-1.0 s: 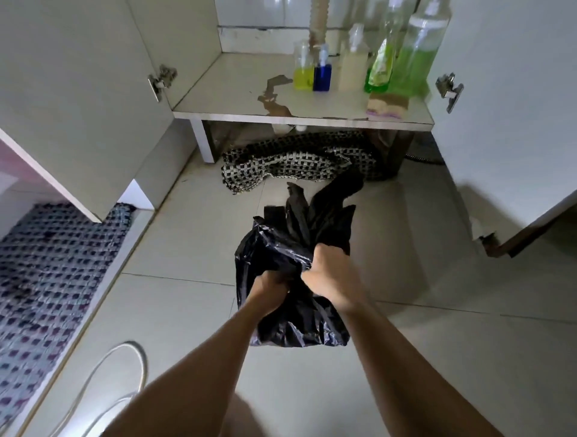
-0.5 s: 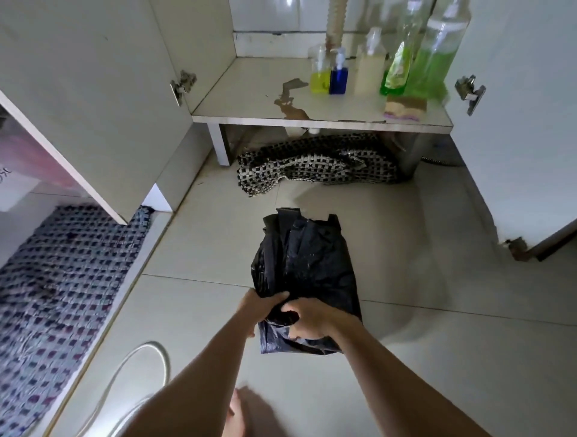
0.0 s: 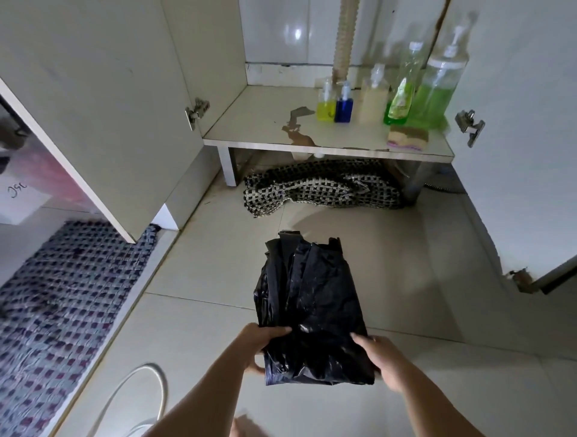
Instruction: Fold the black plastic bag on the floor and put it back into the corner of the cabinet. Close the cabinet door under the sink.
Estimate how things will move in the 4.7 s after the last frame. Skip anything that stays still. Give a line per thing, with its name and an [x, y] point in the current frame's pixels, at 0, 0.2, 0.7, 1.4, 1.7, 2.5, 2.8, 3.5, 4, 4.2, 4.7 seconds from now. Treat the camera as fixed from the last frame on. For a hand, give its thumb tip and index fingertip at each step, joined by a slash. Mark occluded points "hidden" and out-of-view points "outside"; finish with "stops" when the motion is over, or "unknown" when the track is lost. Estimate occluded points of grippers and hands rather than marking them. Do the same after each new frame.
black plastic bag: [311, 308] [312, 310] [317, 263] [282, 163] [272, 131] [260, 108] [258, 109] [253, 111] stops
left light wood cabinet door: [99, 99] [99, 99] [99, 99] [99, 99] [99, 99] [99, 99] [99, 99] [99, 99] [99, 99] [99, 99] outside
left hand: [294, 335]/[280, 337] [296, 340]/[286, 339] [296, 284]/[301, 278] [255, 197]/[267, 184] [244, 154]/[252, 143] [236, 111]/[233, 102] [228, 122]/[227, 106] [279, 138]/[280, 141] [270, 171]/[269, 171] [206, 124]/[207, 127] [8, 19]/outside
right hand: [347, 339]/[350, 349] [344, 332]/[347, 336] [351, 288]/[347, 286] [307, 173]/[308, 156] [295, 127]/[295, 117] [269, 121]/[284, 115] [266, 123]/[281, 116] [289, 125]/[292, 120] [304, 160]/[305, 157] [250, 116]/[253, 109] outside

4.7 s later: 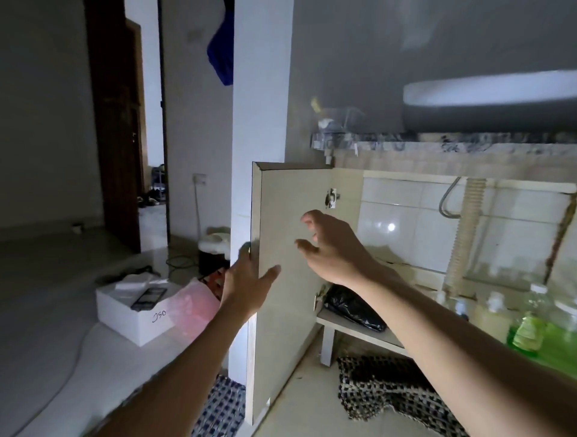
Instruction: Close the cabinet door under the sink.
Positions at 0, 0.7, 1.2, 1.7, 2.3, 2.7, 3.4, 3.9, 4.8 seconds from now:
left light wood cabinet door: [287, 279] [347, 279] [373, 261] [375, 248] stops
right light wood cabinet door: outside outside outside outside outside outside outside outside [576, 305]
left hand: [277, 265]/[253, 242] [398, 291]/[377, 235] [460, 281]/[441, 236] [439, 287]/[436, 247] [432, 288]/[427, 249] [469, 310]/[463, 274] outside outside [497, 300]/[454, 252]
right hand: [296, 236]/[301, 216] [387, 221]/[399, 225] [469, 213]/[469, 215] [464, 200]/[462, 195] [461, 227]/[466, 240] [493, 275]/[501, 274] outside outside [508, 254]/[527, 217]

